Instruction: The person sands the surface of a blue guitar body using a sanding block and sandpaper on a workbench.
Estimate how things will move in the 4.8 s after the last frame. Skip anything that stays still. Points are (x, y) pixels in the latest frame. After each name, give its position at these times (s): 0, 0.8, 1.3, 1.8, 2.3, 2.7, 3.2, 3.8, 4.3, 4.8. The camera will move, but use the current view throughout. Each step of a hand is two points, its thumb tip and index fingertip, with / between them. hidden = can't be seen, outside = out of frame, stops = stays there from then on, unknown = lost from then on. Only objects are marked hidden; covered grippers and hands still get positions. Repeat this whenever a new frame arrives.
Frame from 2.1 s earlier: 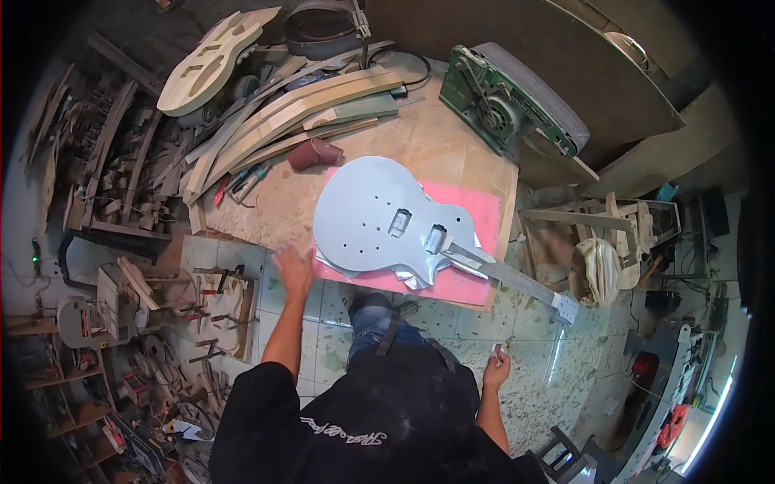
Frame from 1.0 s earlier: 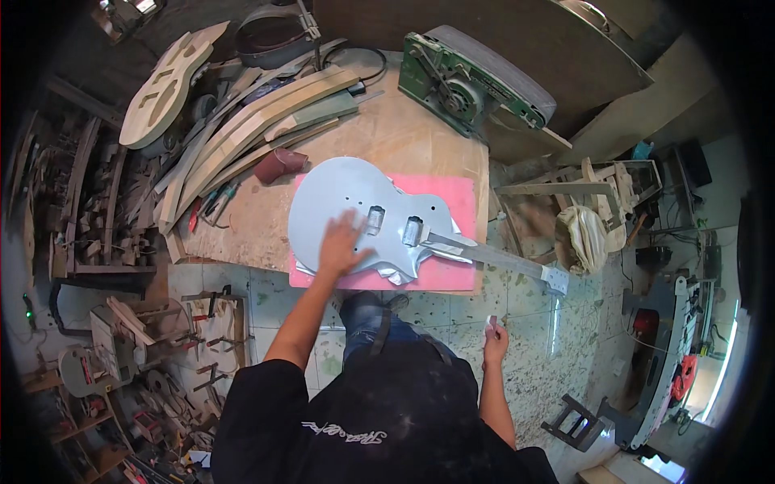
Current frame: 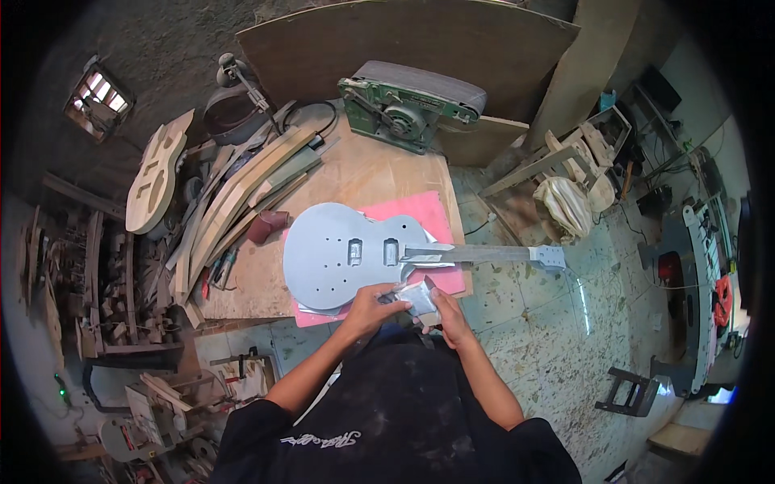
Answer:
wooden sanding block with sandpaper: (419, 301) (363, 322) (368, 325) (358, 322) (303, 307) (304, 309) (403, 282) (386, 285) (413, 274) (387, 282)
left hand: (407, 307)/(406, 290) (349, 330)/(352, 310) (350, 333)/(351, 305) (334, 330)/(348, 308) (286, 307)/(303, 286) (290, 303)/(309, 287) (355, 247)/(353, 220) stops
right hand: (436, 288)/(419, 290) (370, 306)/(352, 310) (370, 310)/(353, 324) (363, 298)/(340, 311) (315, 290)/(296, 291) (314, 299)/(305, 290) (383, 286)/(389, 278) (371, 290)/(376, 280) (392, 281)/(398, 271) (377, 285)/(382, 276)

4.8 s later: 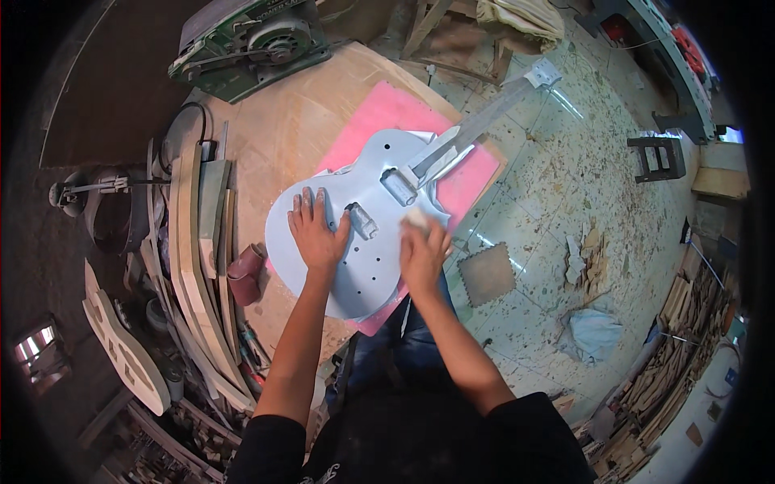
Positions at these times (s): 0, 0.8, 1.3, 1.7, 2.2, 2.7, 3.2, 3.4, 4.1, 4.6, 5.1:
wooden sanding block with sandpaper: (417, 220) (414, 223) (430, 209) (449, 207) (418, 230) (445, 220) (439, 222) (443, 215) (425, 224) (443, 212) (409, 229)
right hand: (408, 232)/(405, 220) (408, 234)/(408, 220) (414, 233)/(412, 218) (425, 229)/(426, 215) (413, 243)/(415, 230) (426, 238)/(428, 224) (422, 238)/(426, 224) (423, 235)/(424, 222) (412, 243)/(413, 228) (424, 229)/(428, 216) (405, 241)/(403, 228)

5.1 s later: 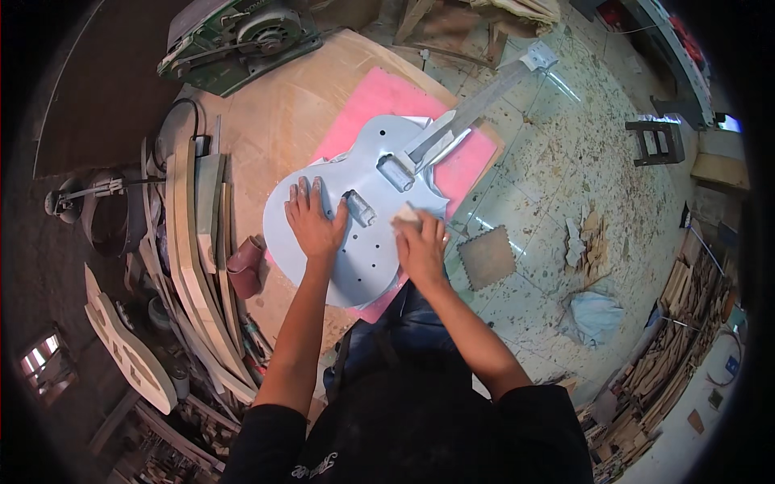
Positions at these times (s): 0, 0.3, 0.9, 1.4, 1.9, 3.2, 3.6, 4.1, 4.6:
wooden sanding block with sandpaper: (407, 215) (405, 214) (429, 181) (399, 213) (498, 236) (543, 210) (540, 196) (538, 203) (520, 184)
left hand: (343, 201)/(316, 179) (345, 200)/(317, 178) (343, 201)/(317, 179) (339, 201)/(313, 180) (361, 203)/(324, 181) (404, 200)/(359, 182) (418, 218)/(386, 185) (450, 220)/(418, 184) (391, 220)/(345, 214)
right hand: (404, 227)/(401, 214) (402, 224)/(400, 211) (414, 203)/(415, 187) (396, 225)/(394, 210) (494, 238)/(501, 232) (539, 210)/(545, 208) (538, 199)/(545, 196) (534, 202)/(541, 200) (515, 183)/(521, 181)

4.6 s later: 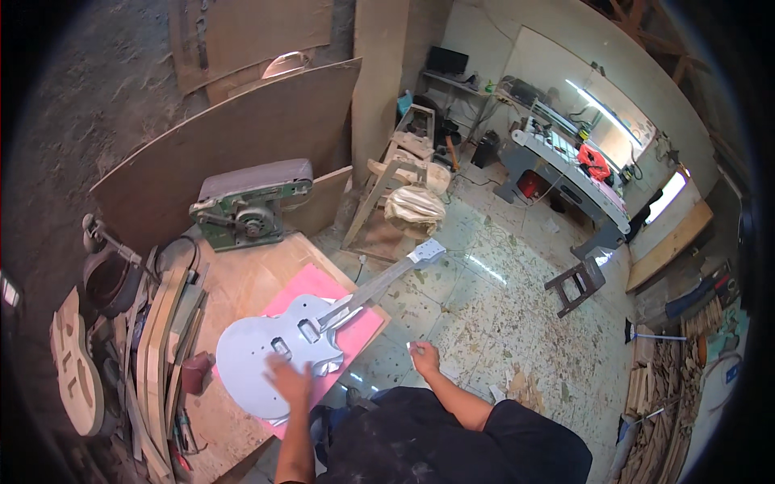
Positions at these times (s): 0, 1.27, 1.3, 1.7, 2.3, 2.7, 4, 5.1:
wooden sanding block with sandpaper: (412, 347) (281, 326) (283, 327) (283, 327) (275, 365) (267, 358) (237, 365) (229, 353)
left hand: (306, 366)/(274, 356) (304, 390)/(248, 372) (305, 390)/(249, 372) (307, 392)/(251, 372) (297, 391)/(239, 385) stops
right hand: (406, 346)/(414, 345) (290, 341)/(284, 336) (294, 347)/(288, 341) (293, 344)/(286, 338) (281, 368)/(275, 364) (273, 361)/(266, 356) (245, 369)/(238, 365) (238, 359)/(232, 355)

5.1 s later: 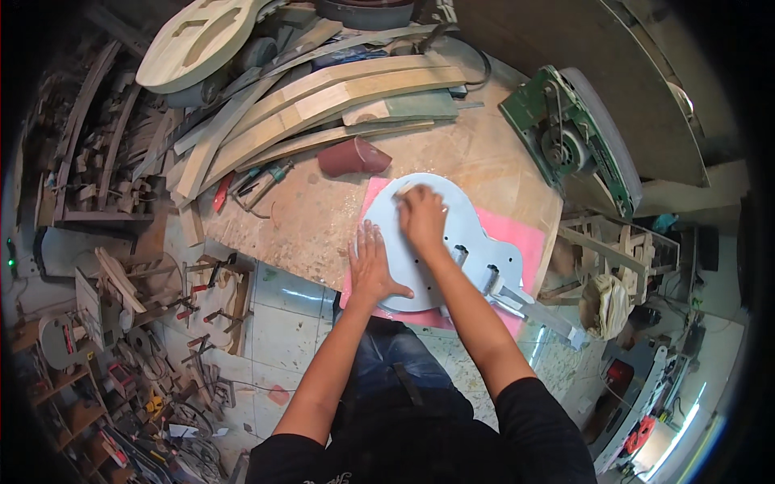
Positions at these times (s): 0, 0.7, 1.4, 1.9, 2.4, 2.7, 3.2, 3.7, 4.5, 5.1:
wooden sanding block with sandpaper: (404, 194) (430, 243) (438, 253) (430, 277) (436, 265) (427, 285) (448, 285) (451, 284) (456, 285) (479, 259)
right hand: (403, 209)/(404, 199) (431, 254)/(435, 245) (440, 263)/(445, 255) (432, 286)/(434, 278) (431, 282)/(434, 274) (428, 293)/(432, 284) (447, 294)/(452, 285) (447, 294)/(454, 288) (452, 289)/(460, 285) (469, 270)/(475, 264)

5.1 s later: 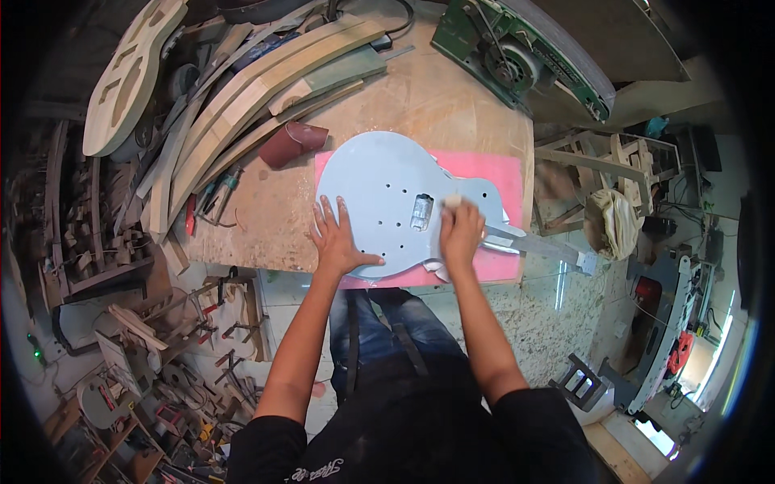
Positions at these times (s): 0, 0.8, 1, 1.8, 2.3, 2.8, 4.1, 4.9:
wooden sanding block with sandpaper: (452, 203) (433, 217) (439, 197) (442, 183) (444, 196) (437, 225) (402, 253) (417, 241)
left hand: (380, 263)/(334, 198) (366, 217)/(329, 193) stops
right hand: (444, 217)/(449, 209) (425, 233)/(431, 223) (432, 214)/(436, 206) (437, 207)/(440, 198) (437, 216)/(443, 208) (426, 239)/(431, 233) (407, 261)/(410, 255) (407, 256)/(412, 249)

